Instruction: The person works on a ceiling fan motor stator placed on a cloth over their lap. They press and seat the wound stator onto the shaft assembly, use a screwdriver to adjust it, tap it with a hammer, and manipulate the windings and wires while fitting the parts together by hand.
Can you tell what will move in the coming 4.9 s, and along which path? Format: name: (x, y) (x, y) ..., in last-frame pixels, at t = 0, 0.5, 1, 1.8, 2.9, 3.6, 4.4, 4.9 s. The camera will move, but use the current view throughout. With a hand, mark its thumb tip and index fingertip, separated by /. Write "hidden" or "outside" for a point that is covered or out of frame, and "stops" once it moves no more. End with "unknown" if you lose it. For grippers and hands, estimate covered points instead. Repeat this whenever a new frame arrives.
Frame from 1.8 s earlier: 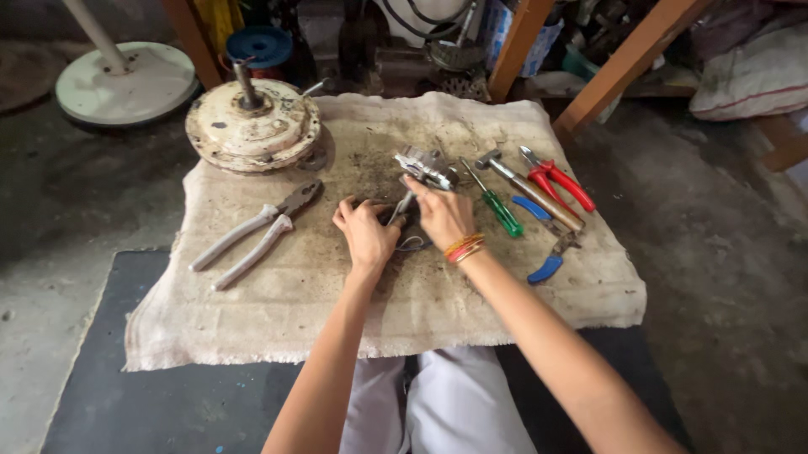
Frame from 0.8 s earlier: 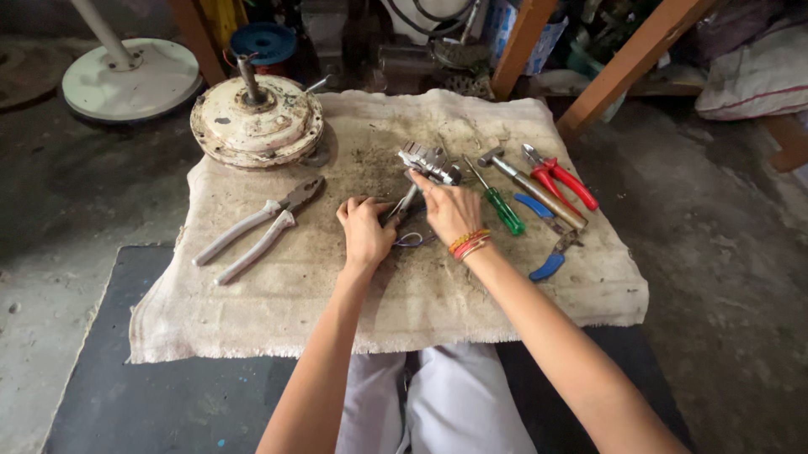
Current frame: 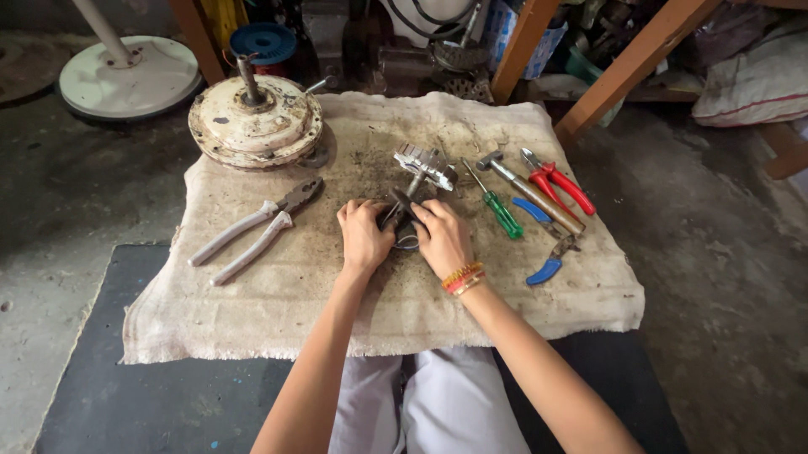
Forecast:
dark sandpaper piece: (404, 203) (402, 204) (405, 193) (414, 181) (412, 183) (420, 178) (409, 180) (411, 182)
left hand: (391, 224)/(391, 207) (392, 224)/(391, 207) (393, 222)/(393, 204) (392, 222)/(393, 206) (390, 226)/(389, 207) (390, 223)/(391, 206) (389, 223)/(389, 206) (454, 329)/(458, 295)
right hand: (418, 224)/(412, 204) (415, 217)/(406, 198) (426, 204)/(402, 189) stops

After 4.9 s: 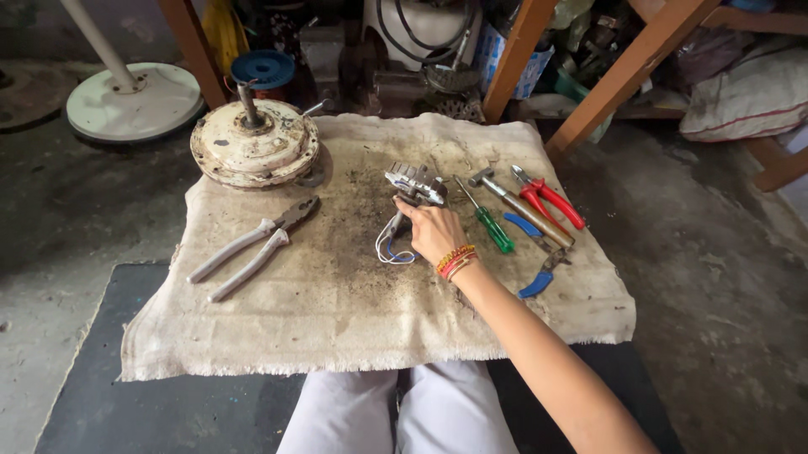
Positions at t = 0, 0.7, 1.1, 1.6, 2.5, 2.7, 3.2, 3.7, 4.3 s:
dark sandpaper piece: (407, 199) (400, 212) (414, 200) (413, 203) (404, 215) (403, 213) (402, 214) (409, 209) (405, 218)
left hand: (450, 344)/(453, 309) (399, 237)/(391, 220) (398, 236)/(396, 218) (396, 238)/(397, 220) stops

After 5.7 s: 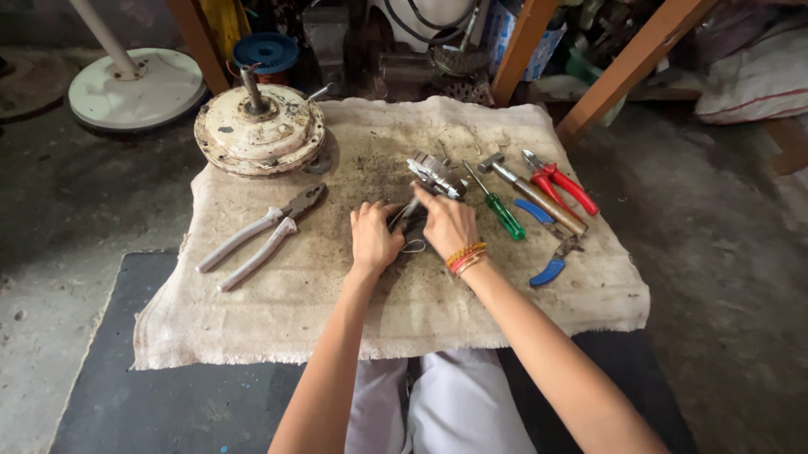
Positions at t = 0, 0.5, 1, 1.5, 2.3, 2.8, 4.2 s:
dark sandpaper piece: (422, 188) (419, 192) (413, 194) (412, 196) (424, 188) (423, 193) (408, 204)
right hand: (431, 219)/(407, 190) (431, 221)/(403, 193) (429, 219)/(406, 193) (429, 219)/(404, 194) (429, 221)/(409, 193) (435, 218)/(417, 185) (413, 230)/(405, 194)

